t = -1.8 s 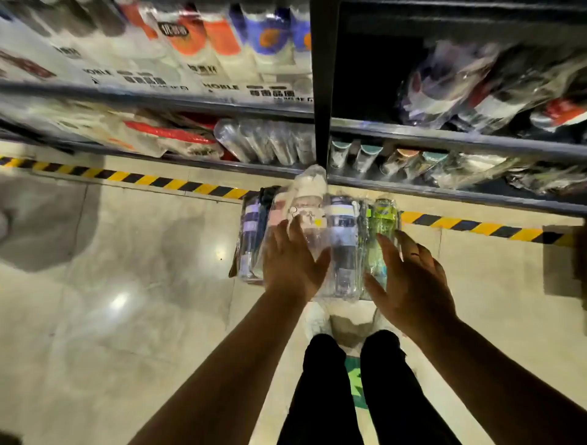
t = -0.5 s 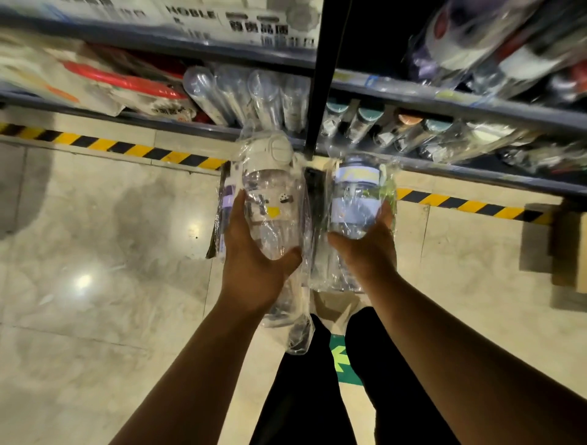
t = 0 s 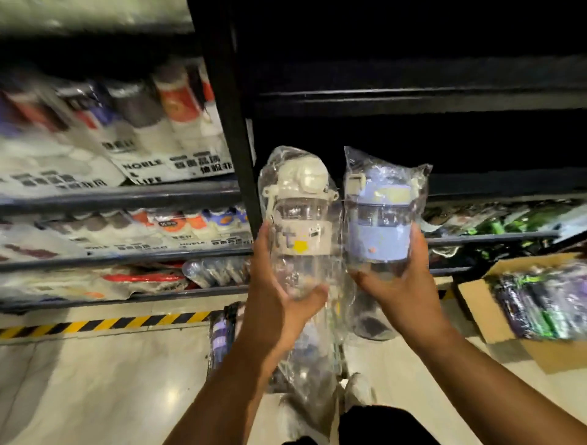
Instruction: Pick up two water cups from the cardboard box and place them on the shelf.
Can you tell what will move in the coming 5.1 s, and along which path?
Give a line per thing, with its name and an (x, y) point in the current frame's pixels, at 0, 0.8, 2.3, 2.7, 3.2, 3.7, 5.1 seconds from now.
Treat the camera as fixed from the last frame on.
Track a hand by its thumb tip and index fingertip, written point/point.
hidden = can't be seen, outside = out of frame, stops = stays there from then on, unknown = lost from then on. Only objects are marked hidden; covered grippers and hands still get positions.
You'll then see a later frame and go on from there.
clear bottle with light blue lid and band: (379, 250) hidden hidden outside outside outside hidden

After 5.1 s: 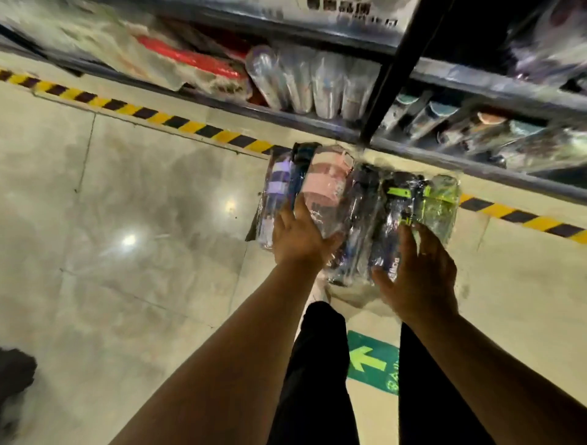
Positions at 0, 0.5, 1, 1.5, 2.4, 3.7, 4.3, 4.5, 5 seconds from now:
pink bottle with bunny decoration: (324, 197) (327, 201) (327, 213) (330, 211) hidden hidden hidden hidden hidden
left hand: (345, 230)/(297, 193) (344, 238)/(303, 195) (349, 254)/(307, 214) (348, 254)/(310, 210) unknown
right hand: (374, 265)/(405, 223) (380, 248)/(427, 221) (371, 241)/(429, 223) (376, 240)/(426, 227) unknown

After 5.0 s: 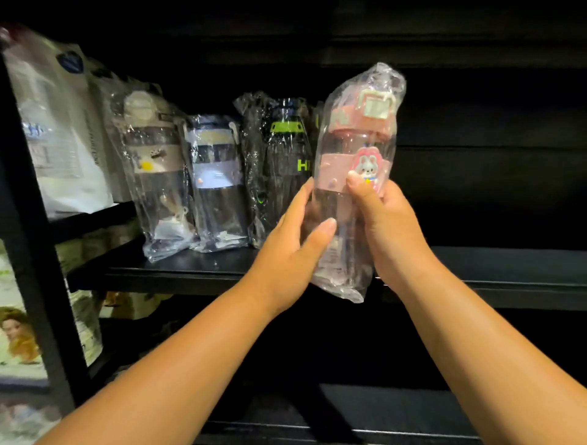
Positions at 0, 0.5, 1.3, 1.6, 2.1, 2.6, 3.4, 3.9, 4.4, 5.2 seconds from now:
left hand: (328, 222)/(316, 181) (287, 256)/(277, 266) (272, 315)/(269, 282) outside/(202, 421) outside outside outside outside outside outside
right hand: (342, 175)/(347, 174) (336, 188)/(371, 181) (324, 261)/(377, 226) outside/(288, 410) outside outside outside outside outside outside

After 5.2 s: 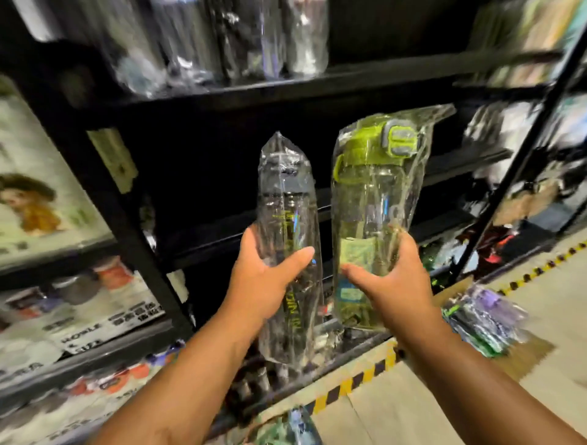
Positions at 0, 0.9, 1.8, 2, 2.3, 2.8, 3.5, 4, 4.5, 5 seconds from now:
clear JOIN IN bottle with gray lid: (288, 257) (413, 19) (350, 4) (359, 0) outside outside outside outside outside outside
lime green translucent bottle: (369, 223) outside outside outside outside outside stops
left hand: (317, 246)/(284, 217) outside outside outside outside outside outside (392, 56)/(379, 64) (387, 59)/(372, 69) (411, 146)/(389, 125)
right hand: (349, 258)/(383, 219) (477, 3)/outside (348, 21)/(365, 1) (344, 21)/(358, 10) (344, 27)/(355, 20) (370, 10)/(369, 8) (446, 30)/outside (403, 33)/(411, 11) (383, 36)/(399, 14) (418, 133)/(412, 111)

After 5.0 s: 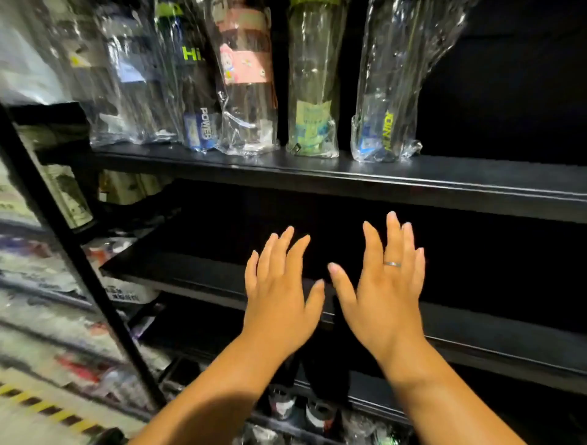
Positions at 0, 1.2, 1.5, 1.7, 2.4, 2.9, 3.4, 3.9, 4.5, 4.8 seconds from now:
dark teal bottle with black lid: hidden outside outside outside outside outside outside (58, 393) outside (101, 444)
left hand: (313, 284)/(298, 241) outside outside outside outside outside outside (35, 424)/(61, 376) outside/(61, 402) outside/(121, 349)
right hand: (328, 272)/(357, 235) outside outside outside outside outside outside outside outside outside

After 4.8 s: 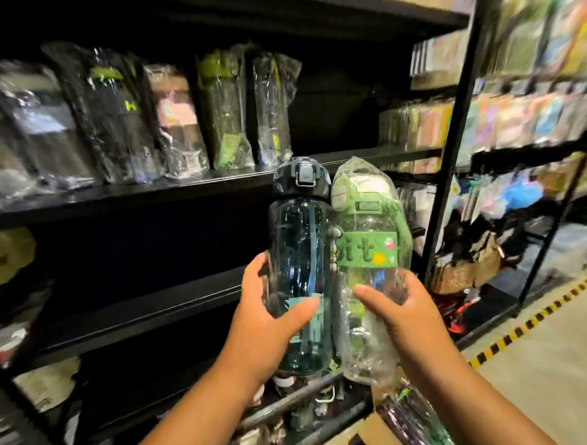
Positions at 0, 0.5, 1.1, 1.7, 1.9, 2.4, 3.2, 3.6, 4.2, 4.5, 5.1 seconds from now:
dark teal bottle with black lid: (301, 266) (308, 160) (295, 114) (299, 112) (301, 112) (338, 111) (342, 111) (341, 110) (338, 112) (338, 112) hidden
clear bottle with green band, strap and white cap: (367, 268) (352, 156) (328, 106) (306, 118) (306, 117) (302, 117) (302, 117) (302, 117) (302, 117) (302, 117) hidden
left hand: (321, 297)/(276, 245) (319, 172)/(288, 151) (317, 125)/(280, 107) (326, 125)/(290, 106) (328, 124)/(294, 107) (357, 116)/(332, 105) (338, 146)/(331, 143) (341, 147)/(333, 148) (337, 161)/(327, 159) (307, 222)/(293, 201) outside
right hand: (352, 284)/(368, 264) (343, 169)/(351, 161) (324, 117)/(331, 109) (305, 128)/(317, 124) (304, 129)/(316, 128) (368, 104)/(346, 107) (345, 133)/(353, 115) (343, 142)/(352, 133) (358, 147)/(361, 144) (327, 225)/(326, 201) outside

